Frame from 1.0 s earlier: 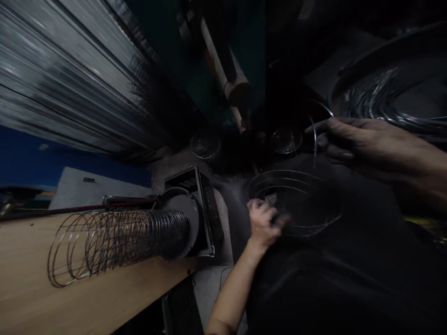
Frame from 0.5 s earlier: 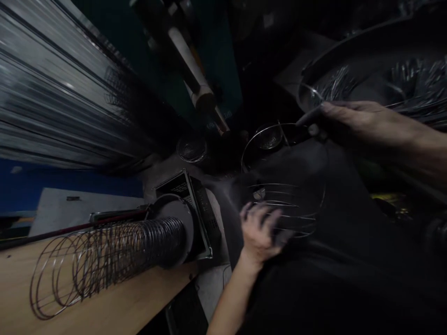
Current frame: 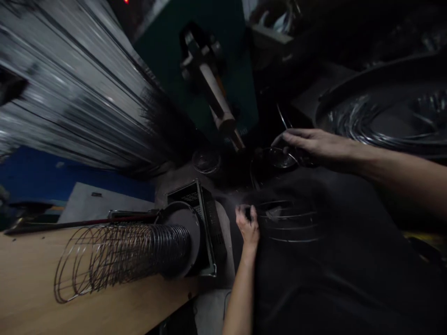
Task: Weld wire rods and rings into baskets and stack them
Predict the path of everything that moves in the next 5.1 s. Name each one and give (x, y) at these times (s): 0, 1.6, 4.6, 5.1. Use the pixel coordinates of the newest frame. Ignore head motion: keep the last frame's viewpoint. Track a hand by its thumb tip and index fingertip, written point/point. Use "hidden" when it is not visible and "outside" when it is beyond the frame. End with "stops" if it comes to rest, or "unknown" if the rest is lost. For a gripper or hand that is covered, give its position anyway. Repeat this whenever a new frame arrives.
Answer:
round wire basket frame: (285, 205) (290, 204) (245, 160) (245, 160)
left hand: (247, 206)/(251, 211) (290, 223)/(273, 193) (244, 167)/(219, 155) (241, 164)/(217, 152)

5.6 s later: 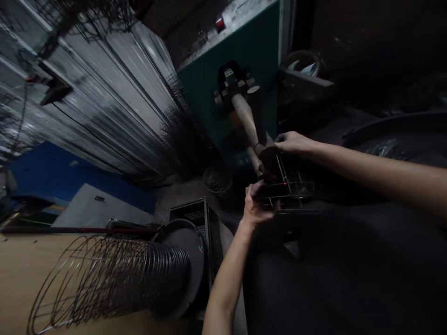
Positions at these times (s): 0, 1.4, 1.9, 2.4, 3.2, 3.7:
round wire basket frame: (288, 191) (338, 261) (333, 255) (321, 240) (316, 234) (330, 235)
left hand: (281, 204)/(267, 185) (320, 195)/(310, 189) (321, 201)/(332, 202) (317, 189)/(319, 197) (281, 188)/(284, 188) (304, 234)/(291, 210)

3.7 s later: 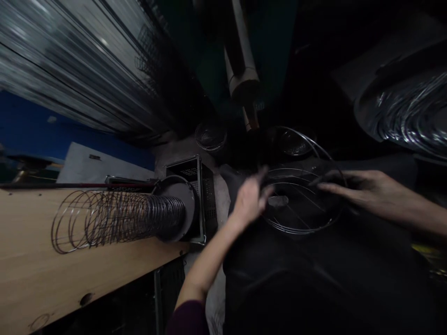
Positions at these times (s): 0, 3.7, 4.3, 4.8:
round wire basket frame: (300, 188) (261, 139) (289, 166) (337, 271)
left hand: (277, 187)/(271, 165) (246, 163)/(235, 130) (274, 170)/(283, 176) (290, 173)/(286, 184)

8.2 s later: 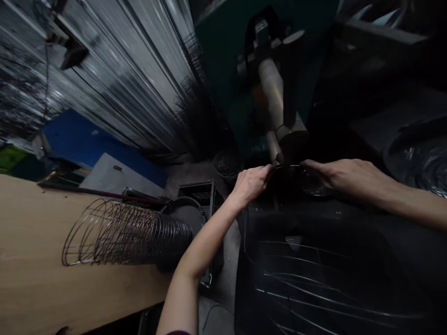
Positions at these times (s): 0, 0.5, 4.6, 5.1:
round wire basket frame: (318, 261) (317, 265) (286, 193) (271, 185)
left hand: (269, 175)/(273, 171) (271, 173)/(271, 170) (249, 189)/(253, 187) (235, 191)/(242, 191)

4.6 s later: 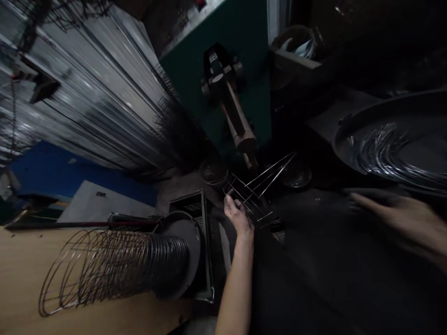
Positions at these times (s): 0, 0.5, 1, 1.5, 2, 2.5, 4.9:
round wire basket frame: (260, 191) (247, 186) (244, 189) (243, 193) (245, 193) (251, 193) (265, 195)
left hand: (228, 193)/(234, 191) (217, 197)/(225, 196) (215, 197)/(224, 197) (212, 193)/(219, 191) (211, 192)/(219, 191) (215, 190)/(221, 190) (230, 199)/(236, 201)

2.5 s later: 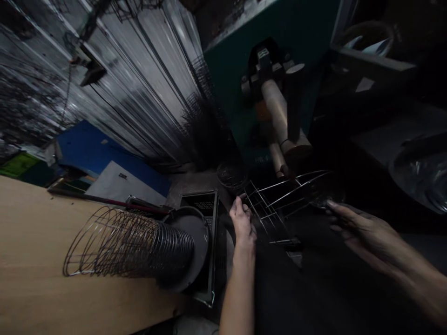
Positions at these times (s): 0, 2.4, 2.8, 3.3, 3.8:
round wire basket frame: (281, 205) (297, 210) (274, 201) (269, 201) (266, 204)
left hand: (238, 193)/(244, 194) (257, 206)/(260, 210) (238, 205)/(243, 209) (234, 200)/(241, 205) (233, 197)/(240, 201)

